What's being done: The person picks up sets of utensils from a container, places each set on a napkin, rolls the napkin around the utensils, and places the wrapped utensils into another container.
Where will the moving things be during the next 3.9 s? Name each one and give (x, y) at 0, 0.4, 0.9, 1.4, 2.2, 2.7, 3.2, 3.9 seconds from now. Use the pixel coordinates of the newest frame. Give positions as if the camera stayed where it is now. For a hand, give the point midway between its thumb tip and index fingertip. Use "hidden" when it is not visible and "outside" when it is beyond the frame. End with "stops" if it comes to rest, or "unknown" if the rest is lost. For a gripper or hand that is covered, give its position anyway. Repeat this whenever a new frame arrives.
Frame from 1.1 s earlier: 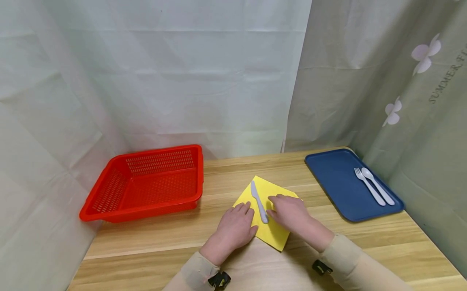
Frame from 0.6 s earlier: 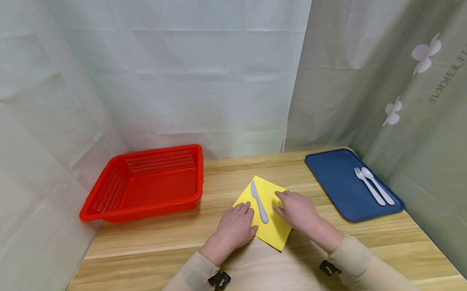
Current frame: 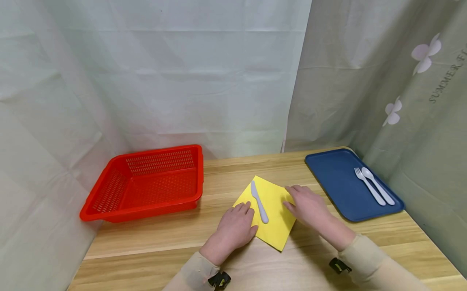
right hand: (278, 196) (288, 192) (301, 187) (312, 185) (328, 183) (335, 182) (345, 184) (354, 185)

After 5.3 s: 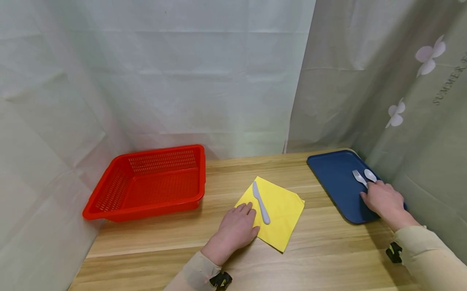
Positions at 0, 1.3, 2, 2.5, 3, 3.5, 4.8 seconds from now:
white plastic fork: (369, 188) (365, 190) (363, 191) (360, 190) (356, 188) (349, 186) (337, 187)
right hand: (361, 192) (365, 196) (362, 198) (359, 197) (353, 193) (345, 190) (331, 191)

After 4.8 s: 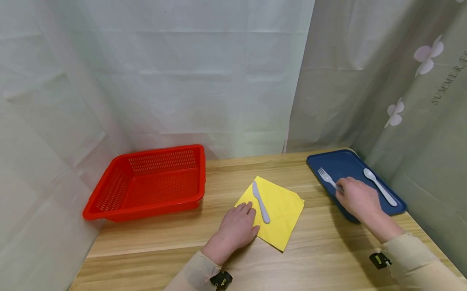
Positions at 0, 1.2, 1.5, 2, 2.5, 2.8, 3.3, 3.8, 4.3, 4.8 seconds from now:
white plastic fork: (336, 187) (328, 189) (326, 190) (323, 190) (318, 191) (316, 191) (312, 192) (306, 192) (300, 193) (295, 192)
right hand: (331, 190) (322, 194) (321, 195) (317, 196) (313, 196) (310, 196) (306, 196) (300, 198) (294, 198) (289, 198)

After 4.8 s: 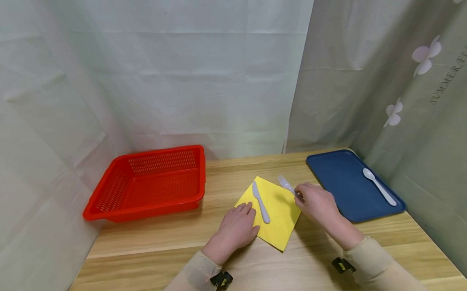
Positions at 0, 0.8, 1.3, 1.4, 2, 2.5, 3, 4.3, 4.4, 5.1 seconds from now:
white plastic fork: (295, 192) (286, 193) (280, 194) (278, 194) (275, 196) (274, 198) stops
right hand: (289, 197) (280, 197) (274, 198) (272, 198) (269, 201) (269, 203) (269, 203) (272, 205) stops

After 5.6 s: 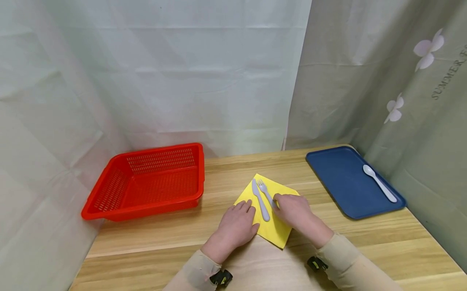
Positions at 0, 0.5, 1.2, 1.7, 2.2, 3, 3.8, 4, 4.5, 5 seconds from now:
right hand: (268, 206) (268, 207) (267, 210) (266, 210) (267, 211) (273, 207) (279, 203) (281, 202) (286, 199) (289, 196)

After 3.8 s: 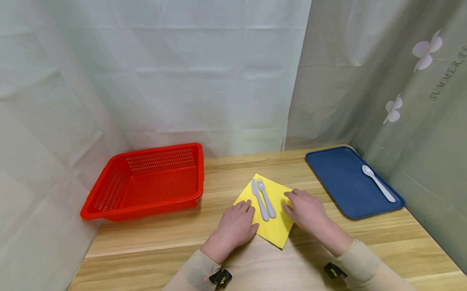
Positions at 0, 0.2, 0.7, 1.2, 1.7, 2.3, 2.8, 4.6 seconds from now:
right hand: (278, 203) (280, 202) (285, 199) (289, 196) (294, 194) (301, 191) (306, 188) (330, 182)

